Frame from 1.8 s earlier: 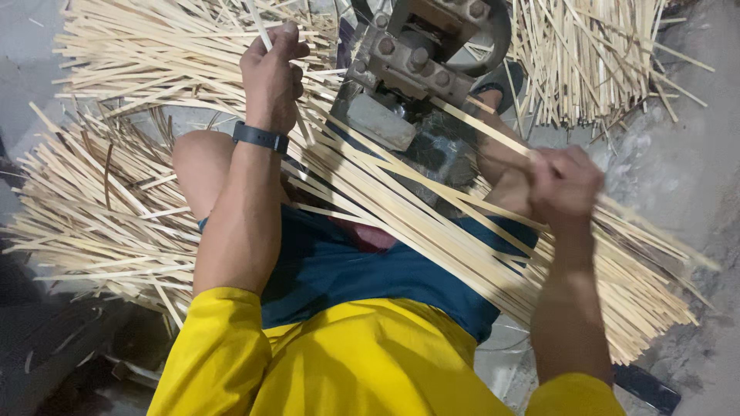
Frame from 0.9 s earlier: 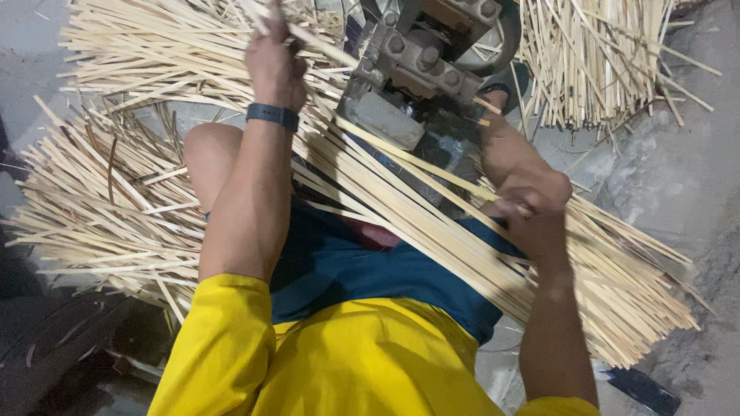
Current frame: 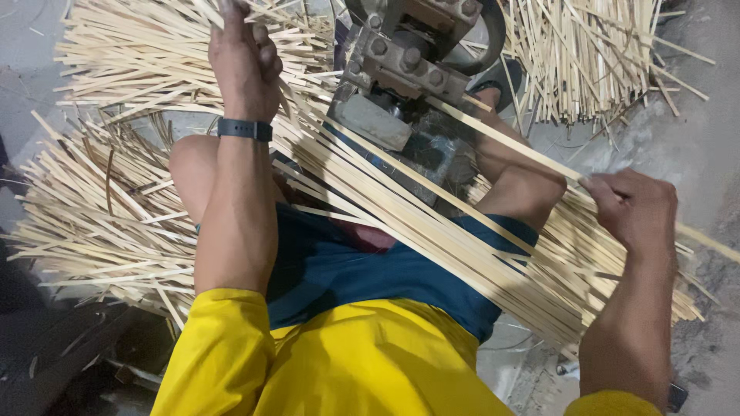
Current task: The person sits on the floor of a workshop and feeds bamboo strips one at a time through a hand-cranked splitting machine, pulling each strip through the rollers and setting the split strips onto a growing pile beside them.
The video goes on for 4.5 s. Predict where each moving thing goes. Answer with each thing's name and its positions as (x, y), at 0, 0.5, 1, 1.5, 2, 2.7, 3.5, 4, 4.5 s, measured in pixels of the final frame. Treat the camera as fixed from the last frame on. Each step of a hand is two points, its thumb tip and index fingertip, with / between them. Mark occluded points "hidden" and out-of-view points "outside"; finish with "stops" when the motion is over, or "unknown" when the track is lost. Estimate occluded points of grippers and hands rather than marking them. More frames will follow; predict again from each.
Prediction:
handful of split bamboo strips: (245, 49) (276, 64) (275, 70) (274, 70) (289, 79) (262, 67) (265, 63) (289, 78) (259, 64)
flat bamboo strip: (584, 180) (487, 126) hidden hidden hidden hidden hidden hidden hidden
flat bamboo strip: (468, 209) (468, 209) (483, 197) (589, 185) (467, 119) (315, 53) hidden hidden hidden
flat bamboo strip: hidden hidden hidden (503, 207) (503, 207) (528, 193) (499, 136) (324, 48) hidden
flat bamboo strip: hidden hidden hidden hidden hidden hidden hidden (456, 224) (477, 203)
left hand: (221, 4)/(248, 14) (278, 13)/(284, 21) (272, 13)/(276, 28) (271, 14)/(278, 30) (296, 27)/(305, 45) (253, 11)/(265, 19) (263, 10)/(268, 27) (295, 25)/(302, 37) outside/(244, 14)
right hand: (586, 178)/(589, 181) (517, 151)/(523, 143) (487, 198)/(484, 198) (610, 200)/(612, 198) (506, 159)/(514, 137) (544, 201)/(547, 198) (529, 153)/(531, 149) (442, 215)/(443, 210) (468, 200)/(467, 196)

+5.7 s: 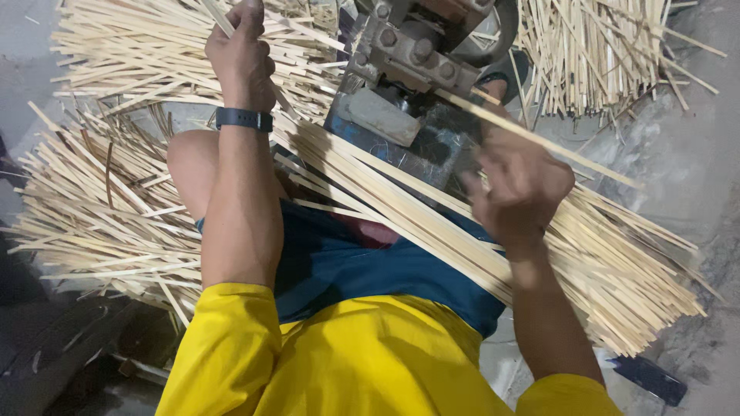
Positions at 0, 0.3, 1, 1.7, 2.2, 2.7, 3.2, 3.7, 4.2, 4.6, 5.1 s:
handful of split bamboo strips: (247, 58) (254, 60) (255, 56) (267, 54) (262, 53) (267, 57) (267, 60) (269, 59) (271, 58) (274, 60) (265, 59)
bundle of long bamboo strips: (435, 235) (435, 235) (435, 235) (435, 235) (435, 235) (436, 233) (450, 201) (456, 210) stops
flat bamboo strip: (491, 118) (323, 32) hidden hidden hidden hidden hidden hidden hidden hidden hidden
flat bamboo strip: (474, 215) (485, 197) (485, 119) hidden hidden hidden hidden hidden hidden hidden hidden
flat bamboo strip: hidden hidden (483, 223) (548, 183) (583, 168) (458, 91) hidden hidden hidden hidden hidden
flat bamboo strip: hidden hidden hidden hidden hidden hidden hidden (593, 185) (521, 132) hidden hidden
flat bamboo strip: hidden hidden hidden hidden hidden hidden hidden hidden hidden (485, 196) (570, 187)
left hand: outside/(256, 8) (261, 3)/(260, 12) (266, 6)/(267, 6) outside/(275, 8) outside/(270, 9) outside/(273, 8) (269, 2)/(273, 15) (273, 0)/(277, 15) (274, 3)/(280, 14) (280, 4)/(283, 16) (272, 4)/(275, 16)
right hand: (471, 178)/(481, 160) (476, 194)/(474, 192) (510, 158)/(521, 142) (584, 193)/(582, 195) (606, 181)/(613, 176) (429, 250)/(441, 201) (480, 201)/(484, 200) (627, 196)/(626, 202) (494, 173)/(504, 154) (475, 194)/(479, 193) (607, 200)/(608, 201)

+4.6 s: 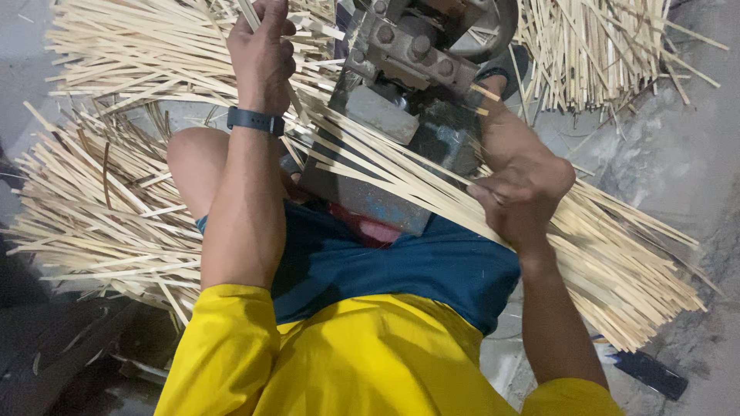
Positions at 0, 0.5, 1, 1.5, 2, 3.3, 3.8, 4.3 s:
handful of split bamboo strips: (271, 55) (261, 55) (417, 99) (191, 56) (242, 59) (265, 56) stops
flat bamboo strip: (486, 191) (570, 181) (533, 156) hidden hidden hidden hidden hidden
flat bamboo strip: hidden hidden hidden (484, 181) (603, 167) hidden hidden hidden
flat bamboo strip: hidden hidden hidden hidden hidden (509, 196) (567, 182) (516, 137)
left hand: outside/(279, 11) outside/(271, 10) (399, 126)/(418, 125) outside/(176, 9) outside outside/(268, 15) outside/(267, 13) (277, 6)/(273, 29)
right hand: (475, 189)/(480, 188) (608, 193)/(609, 195) (588, 158)/(601, 157) (473, 183)/(479, 179) (599, 169)/(615, 169) (488, 193)/(497, 192) (600, 197)/(604, 194) (541, 158)/(545, 150)

